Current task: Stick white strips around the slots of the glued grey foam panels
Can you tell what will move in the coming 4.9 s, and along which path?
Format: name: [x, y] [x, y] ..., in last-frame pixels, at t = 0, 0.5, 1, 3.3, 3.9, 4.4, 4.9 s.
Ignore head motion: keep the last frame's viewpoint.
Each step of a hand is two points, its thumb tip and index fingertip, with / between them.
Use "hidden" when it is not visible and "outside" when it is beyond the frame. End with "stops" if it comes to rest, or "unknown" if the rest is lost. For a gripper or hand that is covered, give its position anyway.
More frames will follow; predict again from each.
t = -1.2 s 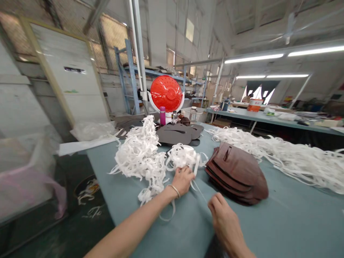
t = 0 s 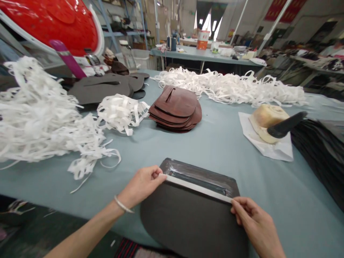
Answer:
grey foam panel with slot and brown backing: [192, 214] [192, 214] [192, 214] [180, 185] [180, 203] [176, 202] [167, 188]
white strip: [198, 188] [199, 174] [194, 173] [199, 174] [195, 171] [189, 168] [177, 162]
left hand: [165, 174]/[163, 179] [170, 161]/[167, 166] [171, 162]/[166, 166] [165, 156]/[174, 145] [164, 158]/[175, 154] [168, 161]/[177, 158] [130, 163]/[140, 155]
right hand: [232, 201]/[232, 206] [233, 181]/[233, 189] [235, 183]/[234, 187] [174, 167]/[176, 157] [219, 191]/[211, 184] [203, 185]/[197, 176] unknown

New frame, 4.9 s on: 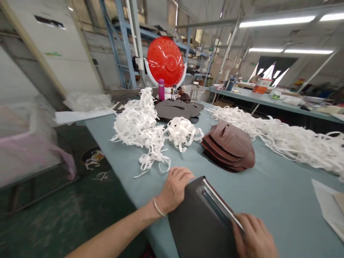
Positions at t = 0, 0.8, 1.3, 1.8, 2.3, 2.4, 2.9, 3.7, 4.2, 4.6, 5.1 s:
grey foam panel with slot and brown backing: [200, 226] [206, 249] [206, 249] [206, 249] [206, 249] [206, 249] [206, 249] [206, 249] [206, 249] [200, 223] [200, 230]
white strip: [221, 203] [235, 216] stops
white strip: [165, 166] [222, 230] [221, 236] [225, 228] [225, 227] [225, 227] [226, 227] [225, 226] [219, 218] [215, 203] [211, 205]
left hand: [186, 180]/[195, 178] [173, 165]/[174, 156] [211, 207]/[207, 208] [207, 196]/[203, 198] [204, 193]/[202, 196] [204, 193]/[202, 196] [204, 201]/[208, 200] [200, 210]/[219, 213] [203, 195]/[202, 179] [203, 179]/[203, 168] [197, 191]/[199, 189]

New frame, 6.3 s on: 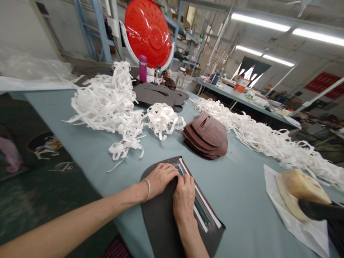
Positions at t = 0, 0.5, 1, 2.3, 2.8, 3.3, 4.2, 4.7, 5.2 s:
grey foam panel with slot and brown backing: [171, 211] [171, 211] [171, 211] [192, 205] [194, 201] [196, 197] stops
white strip: [192, 204] [185, 194] [189, 200] [187, 196] stops
white strip: hidden hidden hidden hidden hidden [145, 158] [201, 222] [188, 210] [181, 215]
left hand: [172, 178]/[179, 177] [172, 178]/[178, 178] [172, 179]/[179, 180] [180, 211]/[183, 188] [157, 159]/[168, 154] [133, 148]/[139, 146] [191, 209]/[188, 215] [173, 193]/[169, 195] [158, 190]/[157, 194]
right hand: [182, 183]/[177, 179] [191, 204]/[186, 196] [199, 234]/[195, 218] unknown

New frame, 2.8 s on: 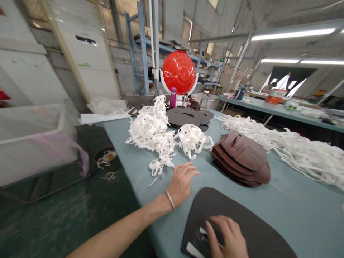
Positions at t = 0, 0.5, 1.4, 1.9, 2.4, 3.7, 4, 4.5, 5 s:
white strip: hidden [178, 178] outside [229, 251] [220, 254] [223, 250] [221, 247] [216, 229] [213, 225]
left hand: [190, 180]/[200, 176] [168, 167]/[173, 165] [234, 248]/[230, 256] [208, 221]/[204, 223] [192, 215]/[191, 219] [194, 243]/[207, 230] [193, 236]/[206, 227] [201, 211]/[205, 205] [200, 211]/[202, 204]

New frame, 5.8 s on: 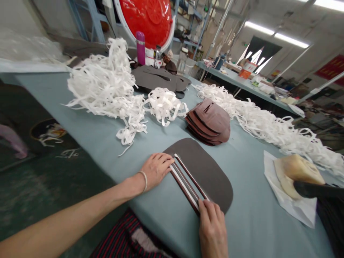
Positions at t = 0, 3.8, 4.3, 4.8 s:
right hand: [202, 211]/[196, 198] outside outside [226, 205]/[234, 206]

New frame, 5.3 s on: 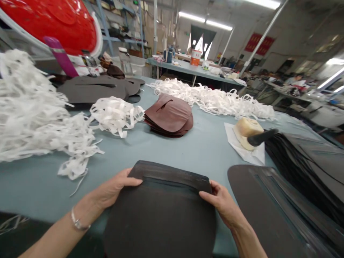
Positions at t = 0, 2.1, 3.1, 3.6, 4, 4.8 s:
grey foam panel with slot: [162, 211] [151, 214] stops
white strip: hidden hidden [164, 168] [169, 197] [174, 188] [173, 185]
left hand: [144, 182]/[152, 173] [109, 150]/[111, 144] [164, 168]/[167, 160] [140, 186]/[137, 189] [140, 179]/[139, 185] [144, 178]/[136, 184]

